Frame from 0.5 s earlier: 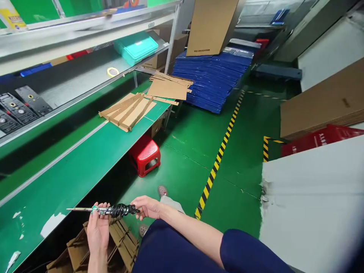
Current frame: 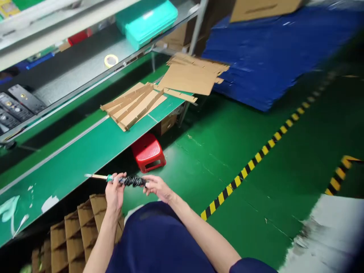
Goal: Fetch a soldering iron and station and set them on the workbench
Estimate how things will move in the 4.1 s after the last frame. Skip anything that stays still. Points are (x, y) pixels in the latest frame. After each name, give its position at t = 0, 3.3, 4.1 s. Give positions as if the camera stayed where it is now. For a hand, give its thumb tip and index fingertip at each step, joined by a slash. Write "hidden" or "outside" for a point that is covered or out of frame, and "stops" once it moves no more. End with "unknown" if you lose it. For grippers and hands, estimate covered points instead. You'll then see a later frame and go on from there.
soldering iron with green collar and black cord: (118, 179) outside outside
left hand: (117, 176)/(115, 175) outside outside
right hand: (144, 184)/(141, 179) (25, 237)/(38, 227) (5, 219)/(7, 219)

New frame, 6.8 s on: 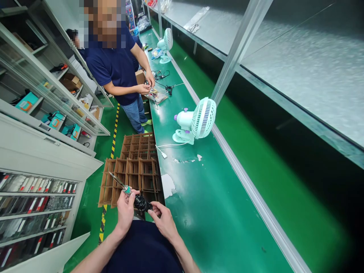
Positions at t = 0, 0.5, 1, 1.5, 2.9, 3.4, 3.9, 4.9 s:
soldering iron with green collar and black cord: (133, 196) (132, 192) (130, 193) (129, 187) (97, 224) (104, 202) (102, 202) (102, 206)
left hand: (134, 190)/(134, 191) (134, 185)/(133, 186) (133, 188)/(131, 189) (131, 178)/(129, 179) (94, 228)/(99, 228) (108, 187)/(108, 193) (101, 192)/(104, 195) (97, 206)/(101, 204)
right hand: (150, 209)/(147, 205) (145, 206)/(145, 203) (142, 209)/(141, 207) (146, 210)/(144, 206) unknown

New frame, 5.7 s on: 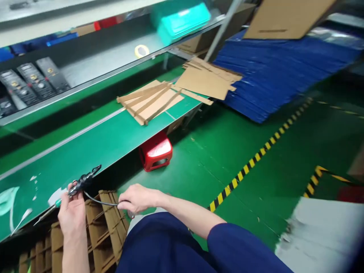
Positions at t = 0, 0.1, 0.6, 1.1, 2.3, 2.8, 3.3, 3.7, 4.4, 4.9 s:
soldering iron with green collar and black cord: (71, 193) (98, 187) (191, 139) (259, 102) (326, 57) (296, 44) (339, 12) (315, 17) (265, 23) (234, 17)
left hand: (63, 189)/(68, 189) (85, 178)/(93, 177) (172, 131)/(171, 135) (244, 94)/(244, 97) (328, 47)/(330, 49) (305, 28)/(300, 32) (343, 6)/(342, 7) (312, 12)/(312, 12) (264, 20)/(262, 22) (235, 13)/(231, 17)
right hand: (121, 202)/(124, 202) (151, 187)/(151, 188) (259, 192)/(259, 197) (309, 166)/(299, 168) unknown

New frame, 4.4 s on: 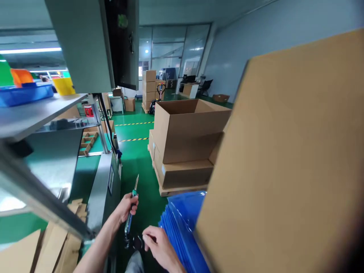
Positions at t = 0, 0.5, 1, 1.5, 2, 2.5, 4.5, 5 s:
soldering iron with green collar and black cord: (132, 206) (137, 145) (148, 126) (148, 120) (130, 109) (115, 100) outside hidden
left hand: (140, 193)/(136, 193) (139, 140)/(135, 142) (152, 124)/(150, 125) (148, 118)/(149, 119) unknown
right hand: (142, 229)/(141, 237) (145, 154)/(146, 156) (153, 134)/(153, 136) (155, 126)/(154, 130) unknown

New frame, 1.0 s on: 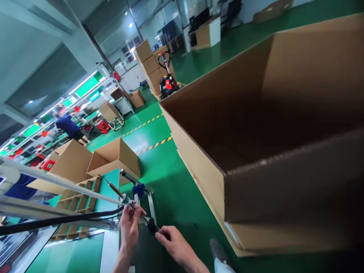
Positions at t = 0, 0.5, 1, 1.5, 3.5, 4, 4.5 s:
soldering iron with green collar and black cord: (134, 208) (146, 155) (112, 142) (91, 133) hidden hidden hidden
left hand: (141, 207)/(138, 205) (146, 149)/(148, 151) unknown
right hand: (156, 233)/(158, 241) (163, 175)/(163, 181) unknown

